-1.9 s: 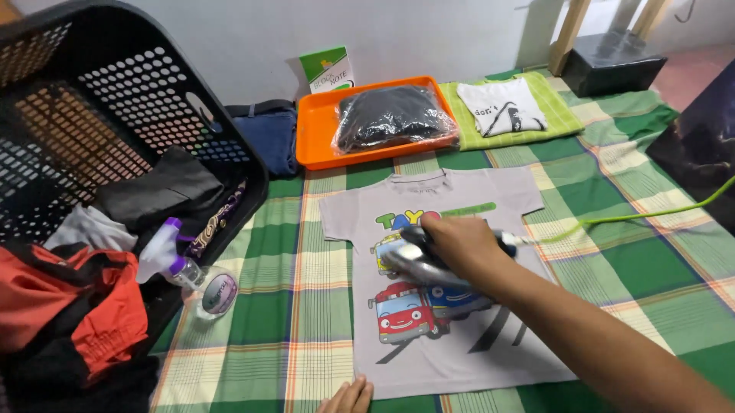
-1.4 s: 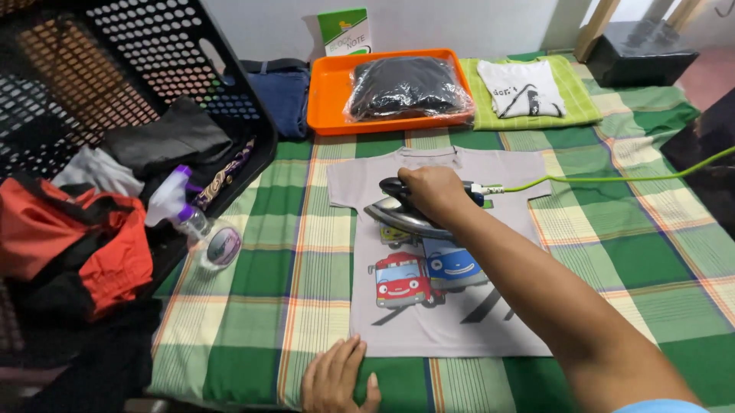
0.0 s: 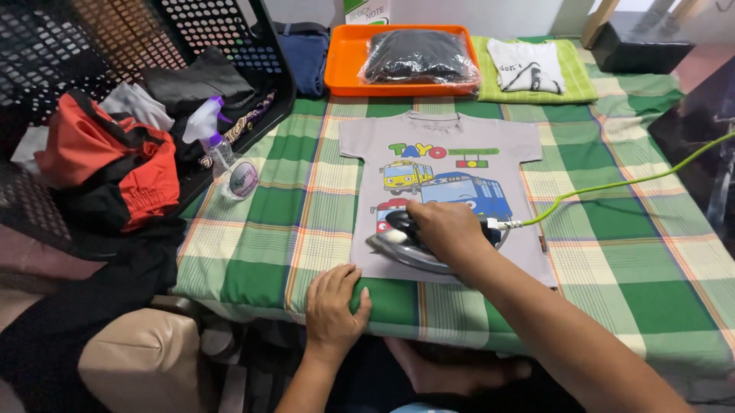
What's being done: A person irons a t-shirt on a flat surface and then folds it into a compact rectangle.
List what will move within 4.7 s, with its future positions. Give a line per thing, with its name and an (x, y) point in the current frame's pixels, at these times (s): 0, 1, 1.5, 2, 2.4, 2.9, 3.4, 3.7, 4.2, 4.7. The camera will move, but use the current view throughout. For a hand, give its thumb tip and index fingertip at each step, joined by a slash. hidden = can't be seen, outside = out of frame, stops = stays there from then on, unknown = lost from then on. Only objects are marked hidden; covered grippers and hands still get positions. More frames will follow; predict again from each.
black and silver iron: (434, 242) (535, 309) (653, 271) stops
gray t-shirt with cartoon bus print: (446, 195) (446, 195) (446, 195) (446, 195) (446, 195) (446, 195) (433, 212) (444, 199) (443, 171) (480, 143)
left hand: (364, 290)/(360, 272) (416, 240)/(402, 209) (448, 255)/(424, 220) (348, 224)/(344, 206) (331, 266)/(303, 241) (470, 167)/(466, 150) (509, 141)/(504, 138) (511, 110)/(513, 112) (425, 47)/(427, 55) (313, 16)/(312, 11)
right hand: (428, 223)/(423, 219) (529, 285)/(527, 257) (655, 228)/(677, 235) (592, 246)/(617, 210) (539, 275)/(561, 251) (529, 281)/(543, 268) (518, 295)/(533, 284) (533, 280)/(547, 282) (554, 213)/(551, 217) (713, 198)/(689, 176)

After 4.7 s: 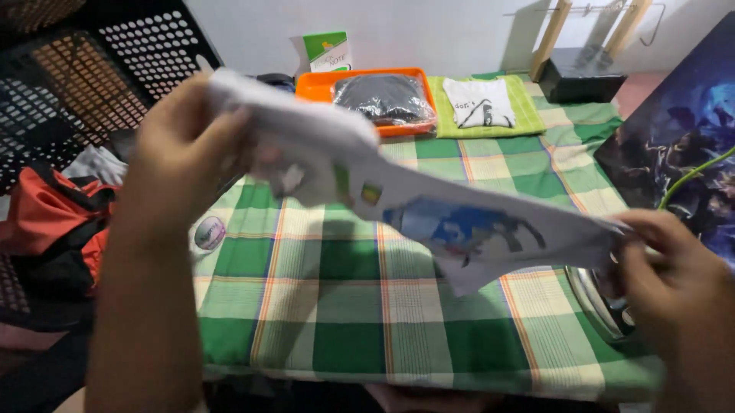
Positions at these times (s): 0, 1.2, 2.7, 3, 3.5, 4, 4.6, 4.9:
gray t-shirt with cartoon bus print: (413, 206) (415, 73) (404, 244) (410, 241) (410, 234) (409, 239) (406, 236) (413, 237)
left hand: (244, 113)/(244, 108) (281, 3)/outside (327, 190)/(315, 190) (337, 159)/(332, 159) (331, 157)/(322, 137) (361, 156)/(363, 151) (355, 161)/(345, 153) (340, 161)/(334, 160)
right hand: (630, 242)/(608, 221) (564, 84)/(552, 80) (476, 182)/(479, 177) (470, 168)/(474, 167) (479, 164)/(485, 157) (476, 169)/(477, 158) (479, 166)/(481, 152) (371, 178)/(366, 173)

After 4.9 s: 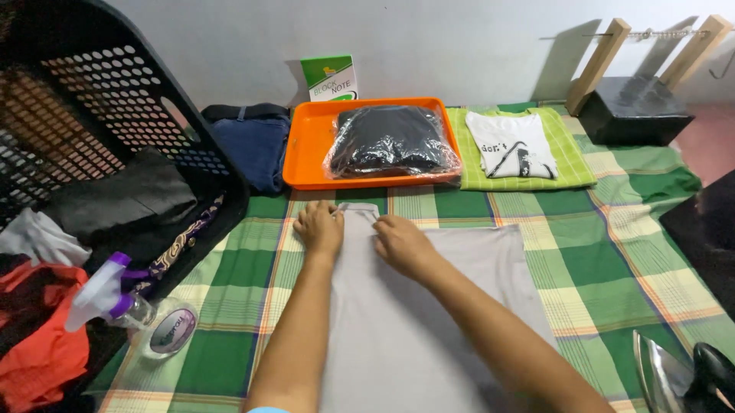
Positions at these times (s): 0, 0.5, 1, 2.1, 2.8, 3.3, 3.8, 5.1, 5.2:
left hand: (341, 214)/(334, 212) (340, 211)/(321, 199) (338, 212)/(345, 209) (361, 274)/(328, 257) (333, 386)/(292, 353) outside outside (332, 258)/(313, 246) (344, 232)/(323, 225)
right hand: (379, 238)/(373, 230) (346, 238)/(348, 212) (343, 246)/(351, 211) (467, 253)/(488, 229) (505, 342)/(523, 308) outside (561, 411)/(562, 393) (518, 282)/(515, 269) (514, 250)/(510, 235)

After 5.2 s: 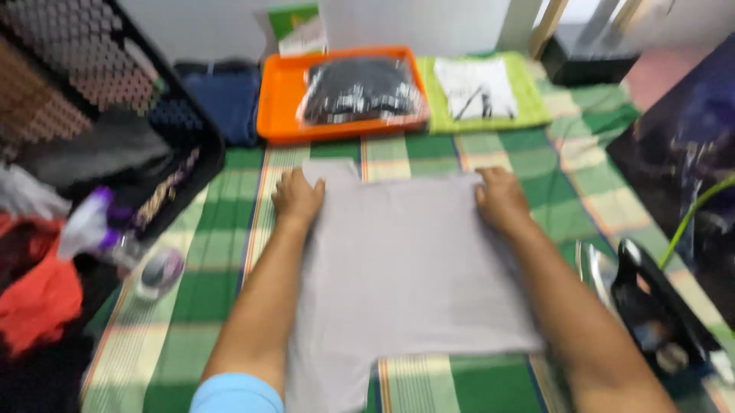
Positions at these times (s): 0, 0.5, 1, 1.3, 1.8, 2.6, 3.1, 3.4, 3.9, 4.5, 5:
gray t-shirt with cartoon bus print: (408, 270) (412, 272) (409, 264) (409, 264) (409, 260) (399, 255) stops
left hand: (322, 180)/(302, 176) (346, 172)/(339, 161) (346, 172)/(332, 165) (344, 172)/(337, 164) (344, 159)/(334, 159) (393, 219)/(366, 193) (384, 199)/(367, 177) (354, 183)/(326, 167) (370, 180)/(345, 157) (369, 307)/(333, 268) (404, 325)/(365, 285)
right hand: (479, 185)/(475, 172) (478, 182)/(479, 174) (481, 177)/(481, 169) (481, 177)/(480, 172) (484, 173)/(483, 167) (432, 194)/(442, 173) (396, 195)/(402, 177) (432, 191)/(448, 173) (431, 193)/(447, 174) (448, 263)/(461, 235) (415, 287)/(429, 253)

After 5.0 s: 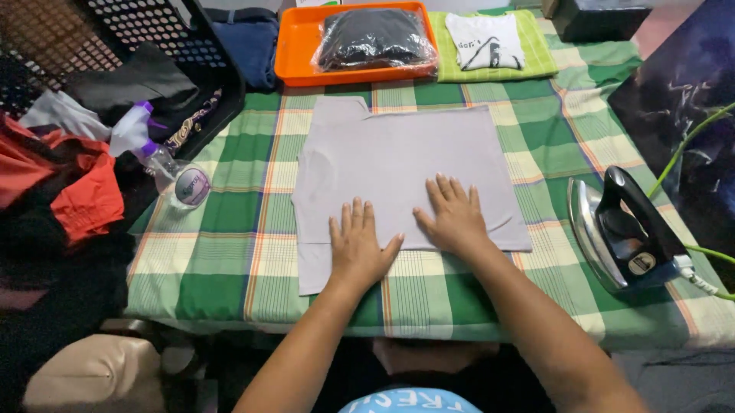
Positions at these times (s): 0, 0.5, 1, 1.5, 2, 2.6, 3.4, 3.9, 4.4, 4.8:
black and silver iron: (621, 233) (621, 233) (621, 233) (621, 233) (621, 233) (609, 213) (432, 134) (449, 132) (466, 128) (448, 134)
left hand: (402, 238)/(369, 206) (377, 183)/(341, 160) (360, 174)/(328, 151) (361, 253)/(325, 226) (349, 269)/(307, 234) (452, 297)/(434, 252) (449, 271)/(466, 230) (450, 276)/(469, 234) (452, 281)/(472, 241) (378, 146)/(386, 147)
right hand: (413, 210)/(429, 183) (458, 221)/(473, 196) (460, 223)/(475, 197) (462, 230)/(475, 200) (530, 283)/(536, 256) (600, 186)/(623, 185) (418, 114)/(427, 109) (440, 114)/(449, 109) (455, 113)/(463, 104) (440, 121)/(440, 106)

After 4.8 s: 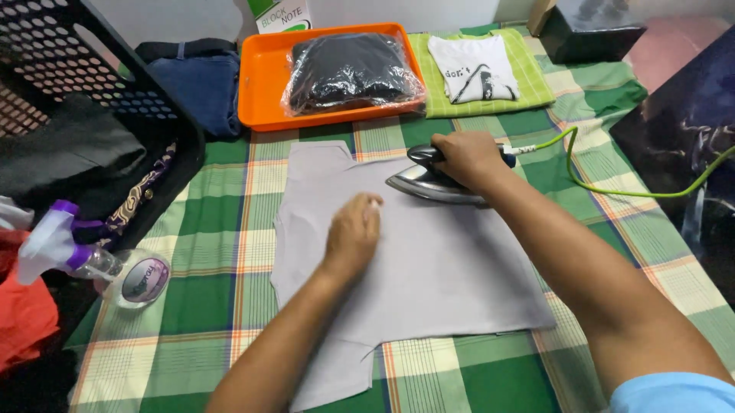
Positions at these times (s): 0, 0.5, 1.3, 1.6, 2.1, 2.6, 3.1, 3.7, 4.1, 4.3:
black and silver iron: (447, 176) (460, 213) (491, 287) (436, 264) (479, 297) (468, 268) (418, 293) (405, 195) (396, 177) (365, 158)
left hand: (373, 205)/(381, 204) (374, 197)/(366, 172) (368, 270)/(341, 239) (356, 303)/(326, 271) (348, 313)/(319, 280) (408, 371)/(387, 326) (348, 382)/(334, 355) (409, 359)/(384, 312) (415, 362)/(386, 311) (406, 307)/(384, 277)
right hand: (439, 166)/(438, 149) (455, 207)/(451, 188) (495, 281)/(485, 260) (435, 259)/(422, 237) (480, 296)/(468, 273) (464, 259)/(469, 245) (411, 289)/(411, 278) (388, 177)/(397, 172) (378, 160)/(388, 153) (347, 145)/(358, 134)

